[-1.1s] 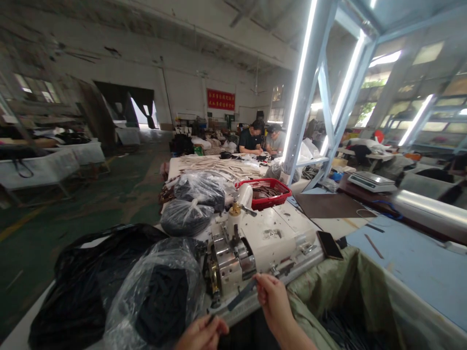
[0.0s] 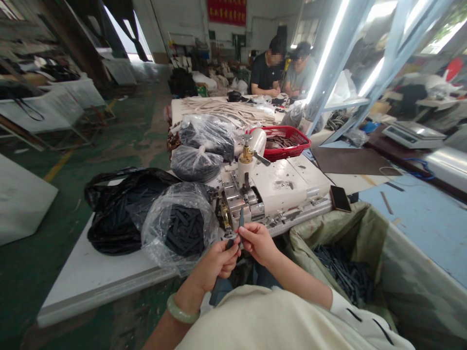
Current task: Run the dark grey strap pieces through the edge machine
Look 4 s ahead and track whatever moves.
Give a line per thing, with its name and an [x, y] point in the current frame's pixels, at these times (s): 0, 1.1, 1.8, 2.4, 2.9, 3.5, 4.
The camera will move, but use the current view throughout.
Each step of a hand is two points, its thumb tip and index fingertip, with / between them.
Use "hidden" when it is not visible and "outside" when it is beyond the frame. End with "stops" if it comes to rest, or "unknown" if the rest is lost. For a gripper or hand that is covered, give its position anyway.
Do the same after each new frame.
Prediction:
dark grey strap piece: [242, 226] [293, 217] [240, 236] [246, 234] [244, 237] [243, 241] [243, 240]
small bunch of dark grey strap pieces: [229, 244] [212, 263] [222, 259] hidden hidden hidden hidden
left hand: [241, 242]/[237, 254] [221, 233]/[227, 243] [227, 229]/[244, 246] [235, 243]/[230, 251] [226, 242]/[228, 241] [223, 244]/[228, 240] [221, 241]/[225, 238]
right hand: [239, 230]/[235, 234] [299, 206]/[294, 209] [252, 222]/[256, 234] [263, 224]/[263, 234] [265, 239]/[263, 236] [262, 242]/[261, 236] [263, 244]/[257, 232]

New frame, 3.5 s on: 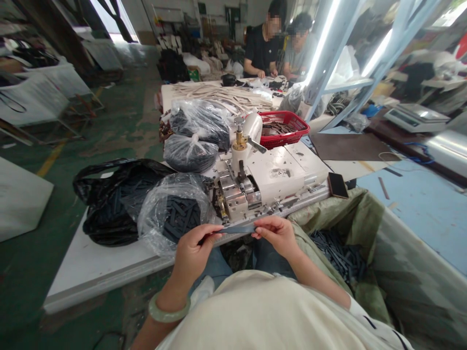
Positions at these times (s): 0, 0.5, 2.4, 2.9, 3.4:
dark grey strap piece: [238, 229] [238, 229] [288, 215] [260, 218] [231, 221]
right hand: [257, 230]/[256, 225] [258, 231]/[252, 220] [295, 223]/[289, 211] [320, 238]/[311, 234] [230, 229]/[230, 237]

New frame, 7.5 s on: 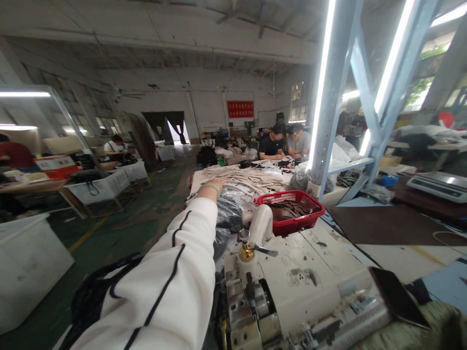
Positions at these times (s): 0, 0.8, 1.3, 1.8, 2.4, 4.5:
left hand: [224, 190]/[223, 185] [208, 221]/[215, 205] outside outside outside [181, 335]/[187, 320]

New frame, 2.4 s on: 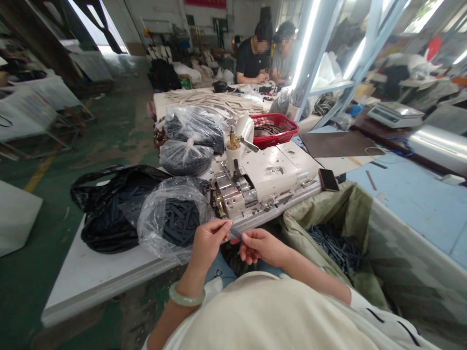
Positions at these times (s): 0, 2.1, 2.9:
dark grey strap piece: [237, 233] [253, 217] [252, 214]
handful of dark grey strap pieces: hidden [184, 209] [182, 223]
left hand: [232, 223]/[234, 224] [183, 206]/[185, 200] [187, 233]/[187, 225]
right hand: [242, 232]/[235, 245] [248, 218]/[249, 224] [251, 204]/[244, 204]

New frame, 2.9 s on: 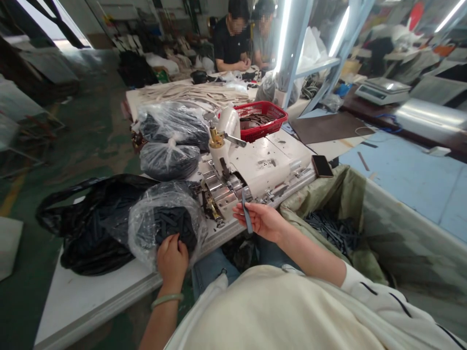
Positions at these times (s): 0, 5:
right hand: [245, 205]/[237, 205] [226, 90]/[227, 84]

